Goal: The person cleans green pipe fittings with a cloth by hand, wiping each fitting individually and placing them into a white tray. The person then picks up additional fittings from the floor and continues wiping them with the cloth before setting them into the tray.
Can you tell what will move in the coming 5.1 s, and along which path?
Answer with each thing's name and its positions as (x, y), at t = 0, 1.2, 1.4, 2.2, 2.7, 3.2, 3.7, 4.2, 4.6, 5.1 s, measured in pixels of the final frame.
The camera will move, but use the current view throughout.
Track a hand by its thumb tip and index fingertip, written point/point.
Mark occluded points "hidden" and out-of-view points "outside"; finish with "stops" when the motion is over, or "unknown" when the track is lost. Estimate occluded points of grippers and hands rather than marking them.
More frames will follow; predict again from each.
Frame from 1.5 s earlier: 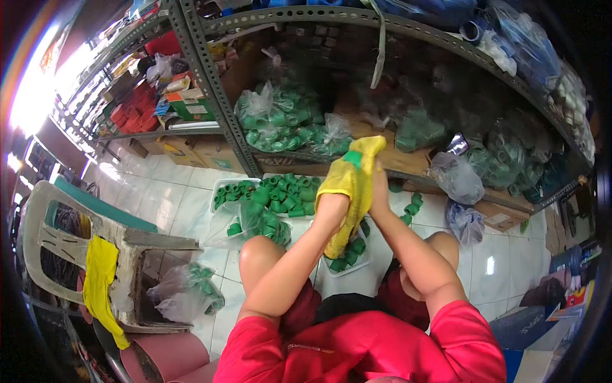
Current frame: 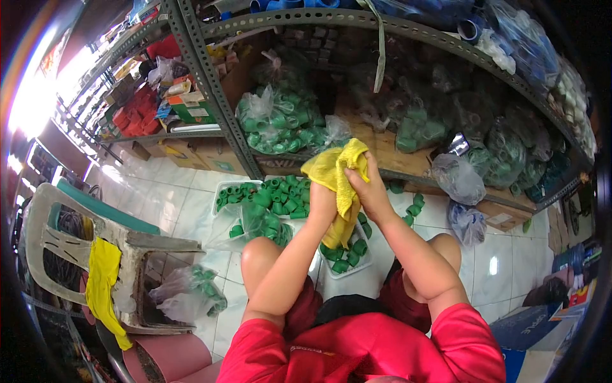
yellow cloth: (338, 179) (344, 177) (339, 179) (348, 179) (340, 178) (326, 181) (328, 187) (345, 207) (335, 201) (340, 202)
green pipe elbow fitting: hidden hidden hidden (365, 169) (344, 164) (351, 160) (344, 173) (351, 172) (342, 173) (348, 157)
left hand: (345, 175)/(342, 161) (346, 180)/(345, 166) (352, 190)/(353, 174) (351, 186)/(350, 170) (342, 174)/(338, 158) (337, 181)/(334, 170) (331, 174)/(325, 158) (336, 168)/(350, 167) (327, 166)/(339, 161) (331, 165)/(347, 164)
right hand: (352, 168)/(357, 151) (361, 172)/(363, 149) (369, 160)/(366, 155) (382, 151)/(370, 148) (350, 174)/(349, 152) (382, 167)/(387, 161) (342, 180)/(352, 168) (359, 183)/(351, 160) (351, 187)/(343, 157) (364, 157)/(353, 151)

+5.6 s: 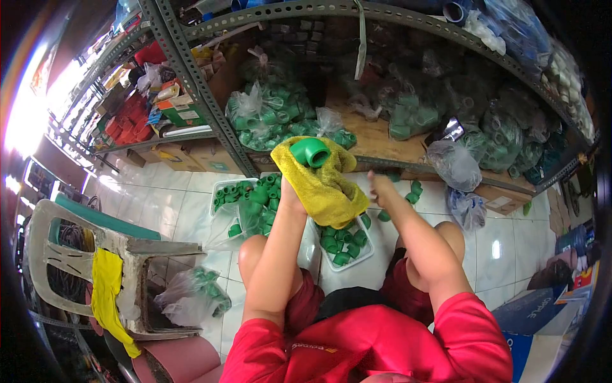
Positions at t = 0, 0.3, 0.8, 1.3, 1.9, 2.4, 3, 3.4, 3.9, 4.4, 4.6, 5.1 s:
yellow cloth: (323, 187) (317, 189) (359, 169) (352, 180) (357, 186) (374, 167) (362, 195) (354, 190) (342, 181) (343, 195) (353, 181) (338, 192)
green pipe elbow fitting: (310, 152) (304, 152) (335, 157) (366, 153) (346, 154) (285, 147) (310, 150) (328, 155) (324, 153) (319, 151) (312, 150) (318, 153)
left hand: (300, 150)/(320, 147) (288, 151)/(310, 146) (324, 164)/(328, 161) (322, 175)/(325, 178) (341, 170)/(330, 145) (277, 151)/(279, 149) (296, 147)/(311, 150) (314, 153)/(330, 154) (314, 155)/(323, 154) (309, 151)/(325, 154) (307, 151)/(312, 146) (318, 157)/(320, 148)
right hand: (365, 173)/(364, 177) (334, 195)/(326, 188) (348, 170)/(343, 152) (377, 149)/(365, 146) (361, 152)/(347, 147) (365, 150)/(357, 146) (356, 171)/(351, 165) (362, 153)/(349, 153) (349, 178)/(338, 150) (351, 159)/(352, 154) (374, 137)/(374, 131) (335, 177)/(335, 154)

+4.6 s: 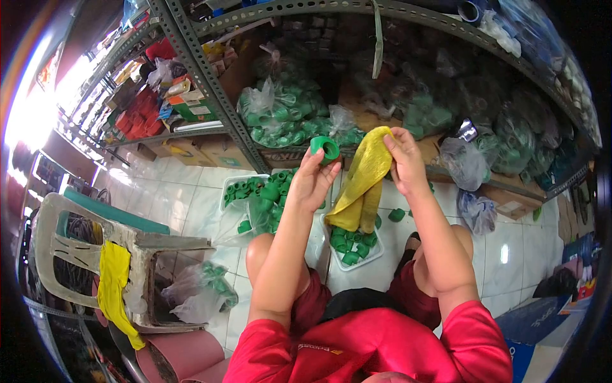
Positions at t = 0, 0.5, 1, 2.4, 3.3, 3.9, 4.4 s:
yellow cloth: (364, 182) (350, 193) (353, 206) (363, 163) (374, 210) (366, 202) (362, 199)
green pipe elbow fitting: (324, 149) (330, 152) (322, 153) (335, 153) (332, 152) (337, 160) (322, 154)
left hand: (319, 150)/(324, 144) (330, 156)/(332, 147) (314, 149)/(311, 141) (329, 153)/(325, 142) (333, 161)/(321, 139) (333, 156)/(334, 152) (316, 150)/(321, 152)
right hand: (387, 138)/(387, 131) (347, 177)/(347, 154) (352, 173)/(346, 158) (360, 169)/(367, 151) (348, 177)/(345, 160) (357, 165)/(361, 152) (355, 177)/(355, 148)

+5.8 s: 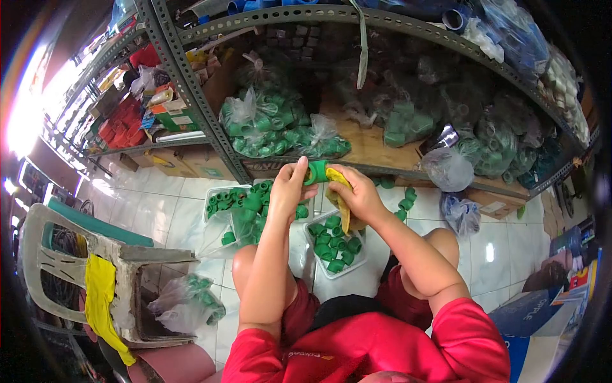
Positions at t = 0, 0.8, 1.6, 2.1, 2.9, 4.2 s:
yellow cloth: (339, 199) (350, 215) (344, 207) (349, 232) (352, 215) (351, 233)
green pipe elbow fitting: (315, 172) (337, 169) (316, 178) (332, 187) (330, 183) (326, 182)
left hand: (302, 158)/(308, 168) (337, 180)/(332, 161) (302, 164)/(314, 172) (326, 198)/(330, 160) (324, 191)/(325, 171) (321, 183)/(313, 150)
right hand: (333, 184)/(332, 168) (353, 167)/(347, 167) (341, 192)/(339, 178) (344, 191)/(341, 188) (346, 183)/(347, 176) (342, 189)/(341, 183)

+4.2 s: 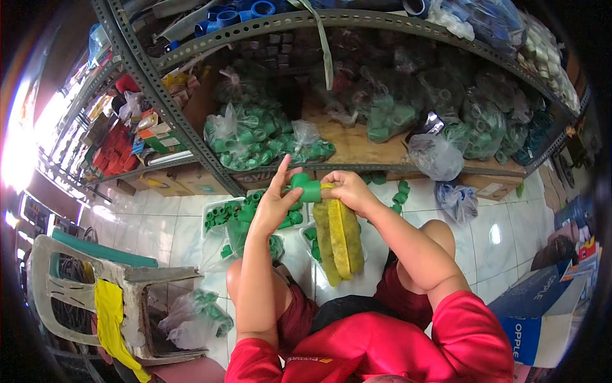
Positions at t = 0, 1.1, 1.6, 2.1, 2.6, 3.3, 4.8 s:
yellow cloth: (337, 235) (336, 228) (326, 193) (322, 238) (334, 185) (318, 218) (321, 210)
green pipe elbow fitting: (305, 188) (314, 192) (305, 192) (308, 177) (269, 175) (298, 190) (286, 185)
left hand: (300, 190)/(289, 158) (315, 201)/(318, 174) (292, 179)/(303, 195) (305, 181)/(292, 155) (253, 171)/(272, 169) (285, 174)/(302, 179) (270, 172)/(280, 177)
right hand: (322, 192)/(322, 187) (327, 188)/(327, 187) (322, 193)/(320, 181) (322, 184)/(317, 185) (332, 172)/(334, 165) (321, 190)/(322, 174) (318, 200)/(307, 180)

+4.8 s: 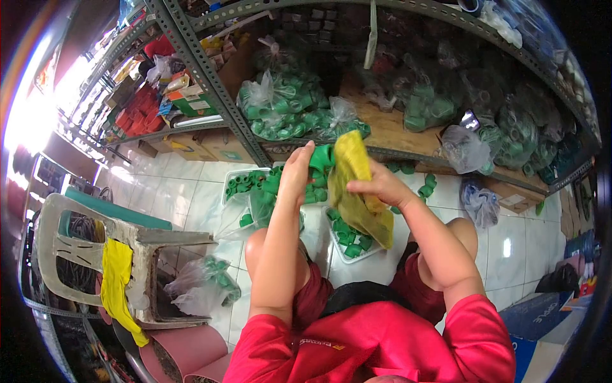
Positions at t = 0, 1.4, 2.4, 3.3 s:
yellow cloth: (357, 189) (354, 203) (375, 158) (365, 186)
green pipe elbow fitting: (322, 159) (344, 159) (324, 148) (351, 165)
left hand: (308, 143)/(316, 150) (327, 150)/(344, 154) (303, 143)/(327, 145) (360, 172)/(352, 153)
right hand: (356, 178)/(346, 156) (355, 175)/(355, 168) (402, 133)/(378, 129) (365, 151)/(362, 145)

